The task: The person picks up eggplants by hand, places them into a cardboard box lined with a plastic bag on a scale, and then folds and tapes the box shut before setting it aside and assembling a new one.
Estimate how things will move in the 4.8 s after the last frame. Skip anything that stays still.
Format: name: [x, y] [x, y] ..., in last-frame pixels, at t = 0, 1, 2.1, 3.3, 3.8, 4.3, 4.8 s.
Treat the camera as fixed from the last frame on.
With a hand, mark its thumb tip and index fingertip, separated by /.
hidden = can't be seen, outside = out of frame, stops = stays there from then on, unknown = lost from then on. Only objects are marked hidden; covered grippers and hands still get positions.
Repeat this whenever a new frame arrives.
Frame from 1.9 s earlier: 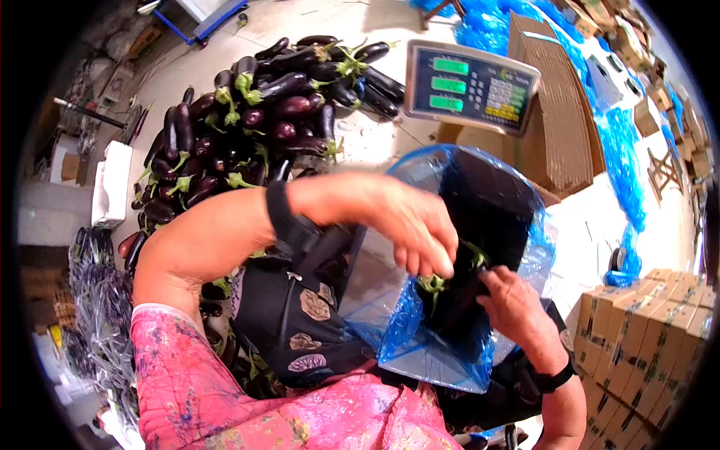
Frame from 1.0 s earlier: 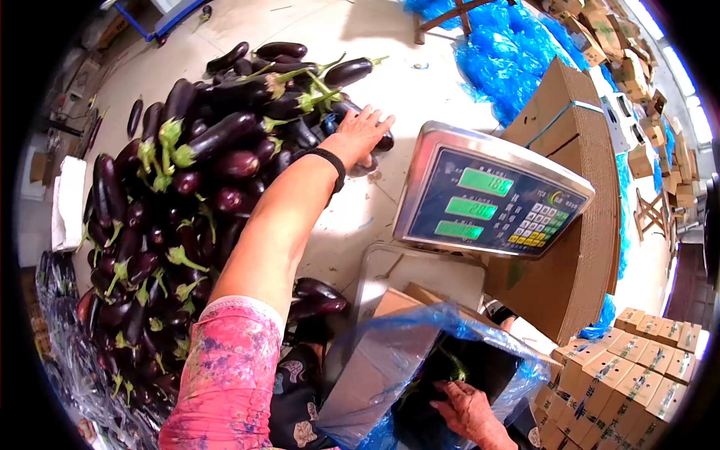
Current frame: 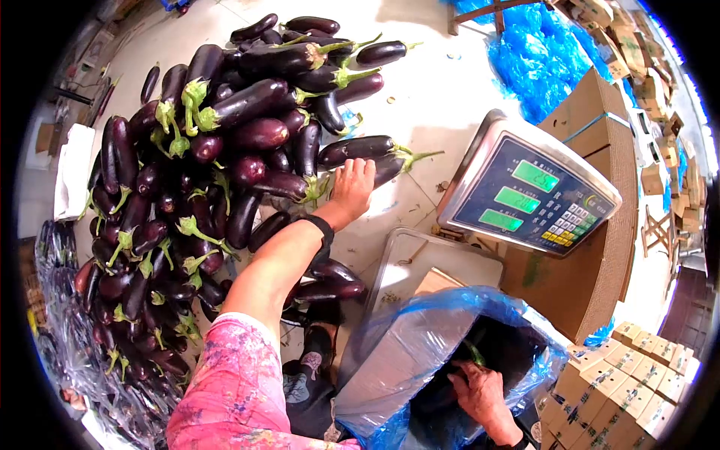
long dark eggplant with hooked stem: [357, 150] [357, 150] [323, 204] [219, 356] [209, 378] [199, 391] hidden
left hand: [365, 193]/[369, 161] [256, 443]/[250, 432] [308, 202]/[340, 191] [197, 373]/[233, 321] [167, 383]/[221, 342] [179, 401]/[200, 354] [241, 437]/[241, 429]
right hand: [450, 378]/[456, 366] [458, 373]/[462, 364] [454, 373]/[458, 363] [454, 376]/[460, 367] [453, 384]/[458, 373] [452, 395]/[456, 383] [451, 390]/[454, 378]

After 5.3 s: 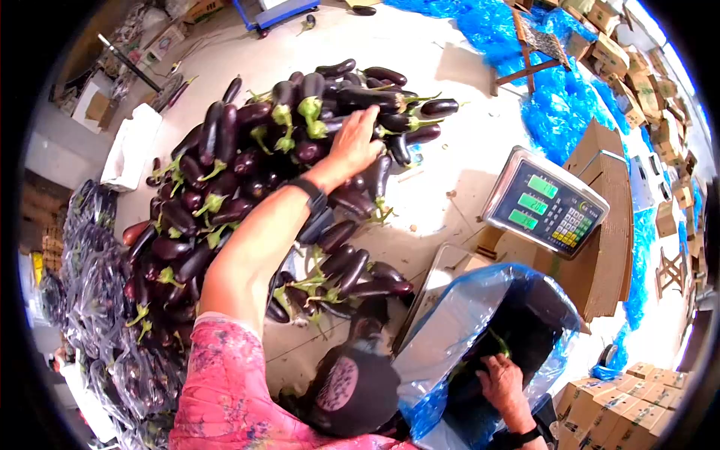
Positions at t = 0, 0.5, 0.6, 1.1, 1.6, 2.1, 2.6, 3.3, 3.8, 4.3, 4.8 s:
large thick purple eggplant: [367, 99] [379, 93] [388, 95] [413, 254] [359, 258] [471, 296] [497, 335] [469, 386] [461, 375] stops
purple eggplant with long curved stem: [347, 127] [347, 127] [347, 127] [347, 127] [347, 127] [347, 127] [347, 127] [347, 127] [347, 127] [347, 127] [453, 156]
left hand: [378, 142]/[374, 107] [391, 109]/[389, 83] [397, 95]/[387, 73] [427, 220]/[437, 208] [361, 201]/[398, 222] [512, 221]/[532, 243] [520, 355]/[537, 295] [498, 401]/[505, 349] [479, 382]/[482, 358] [424, 193]/[424, 177] [445, 168]/[450, 147]
right hand: [479, 374]/[484, 363] [479, 373]/[483, 360] [479, 373]/[484, 361] [480, 378]/[485, 364] [479, 378]/[483, 365] [467, 378]/[452, 309] [460, 415]/[492, 356] [475, 402]/[476, 389] [476, 403]/[484, 390] [473, 404]/[480, 378] [487, 368]/[488, 350]

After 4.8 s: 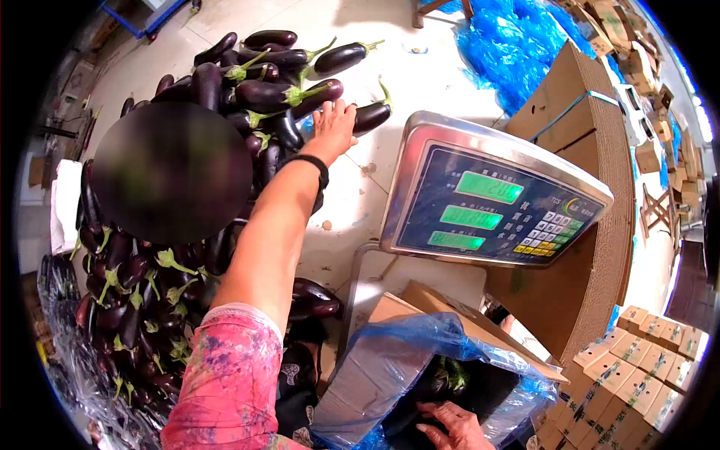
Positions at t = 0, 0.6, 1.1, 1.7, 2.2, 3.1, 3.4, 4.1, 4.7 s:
purple eggplant with long curved stem: [364, 118] [287, 361] hidden hidden outside outside outside hidden hidden
left hand: [352, 138]/[355, 109] [296, 229]/[314, 224] [178, 380]/[245, 340] outside/[297, 431] outside/[472, 430] [468, 419]/[478, 376] [462, 380]/[481, 356] [439, 373]/[461, 354] [251, 252]/[253, 228]
right hand: [425, 426]/[425, 407] outside/[405, 430] outside outside outside [442, 448]/[463, 431] [436, 441]/[451, 424] [436, 434]/[444, 419] [419, 444]/[426, 426]

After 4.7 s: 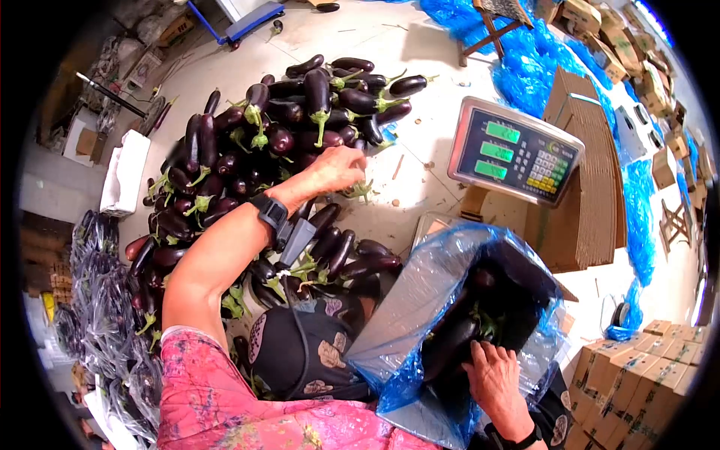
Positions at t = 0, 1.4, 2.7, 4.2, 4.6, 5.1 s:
glossy dark eggplant with long straight stem: [317, 92] [518, 308] [503, 332] stops
long reddish-purple eggplant: [322, 141] [322, 141] [322, 141] [277, 183] [404, 276] [483, 321]
left hand: [361, 175]/[361, 166] [400, 373]/[416, 344] [412, 257]/[410, 255] [222, 135]/[279, 128] [436, 208]/[455, 209] [504, 318]/[486, 268]
right hand: [466, 368]/[475, 344] [542, 358]/[566, 315] [484, 351]/[499, 321] [477, 355]/[484, 334] [482, 365]/[489, 344] [489, 368]/[495, 347]

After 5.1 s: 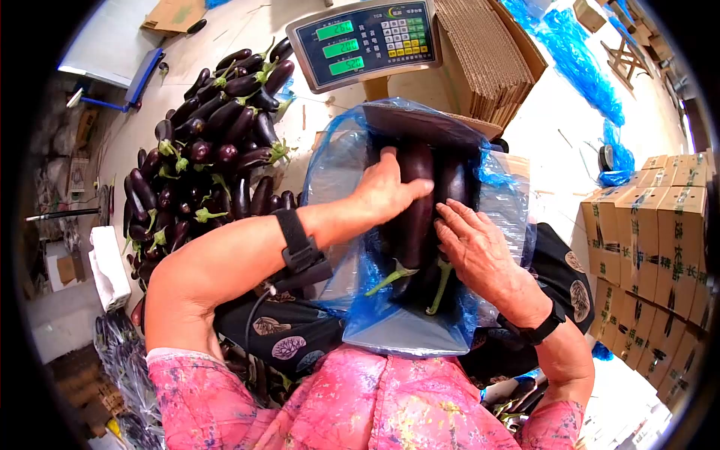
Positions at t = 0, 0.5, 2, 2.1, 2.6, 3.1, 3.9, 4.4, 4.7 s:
long reddish-purple eggplant: [415, 202] [414, 198] [416, 204] [419, 211] [232, 144] [273, 213] [280, 196] stops
left hand: [429, 188]/[393, 152] [422, 219]/[388, 190] [423, 223]/[394, 193] [424, 221]/[407, 195] [230, 166]/[240, 131] [273, 237]/[262, 217] [277, 177]/[276, 156] [399, 173]/[409, 158] [413, 183]/[416, 154]
right hand: [447, 249]/[439, 223] [445, 242]/[438, 216] [457, 228]/[454, 204] [463, 227]/[461, 203] [447, 227]/[444, 200] [396, 187]/[392, 154] [392, 191]/[383, 153] [424, 221]/[438, 161] [434, 220]/[456, 161]

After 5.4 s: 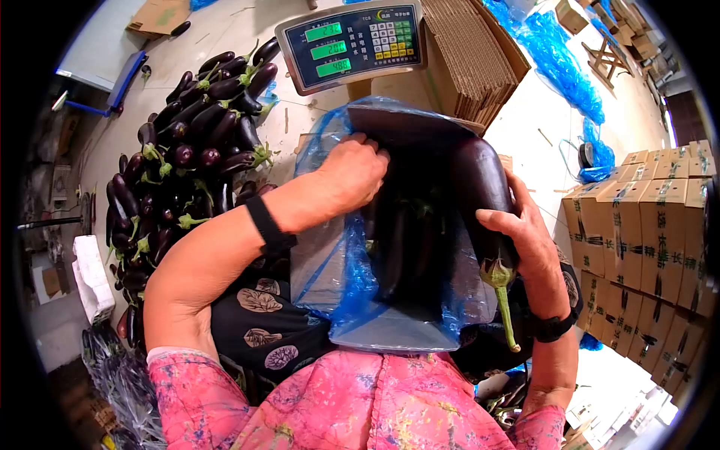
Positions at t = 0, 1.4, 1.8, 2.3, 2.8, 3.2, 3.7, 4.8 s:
purple eggplant with long curved stem: hidden [402, 174] [417, 193] [405, 179] [405, 180] [405, 178] hidden hidden
glossy dark eggplant with long straight stem: [486, 202] [504, 209] [509, 206] [513, 207] [509, 206] [489, 211] [206, 81] [435, 206]
left hand: [375, 179]/[377, 163] [405, 177]/[427, 142] [427, 184]/[445, 162] [382, 184]/[387, 163] [380, 189]/[399, 160] [398, 185]/[400, 161] [219, 61]/[248, 14] [440, 196]/[411, 170]
right hand: [488, 210]/[494, 167] [511, 215]/[515, 179] [516, 215]/[519, 178] [519, 216]/[525, 180] [512, 218]/[522, 177] [486, 230]/[506, 176] [302, 179]/[311, 81] [443, 241]/[448, 197]

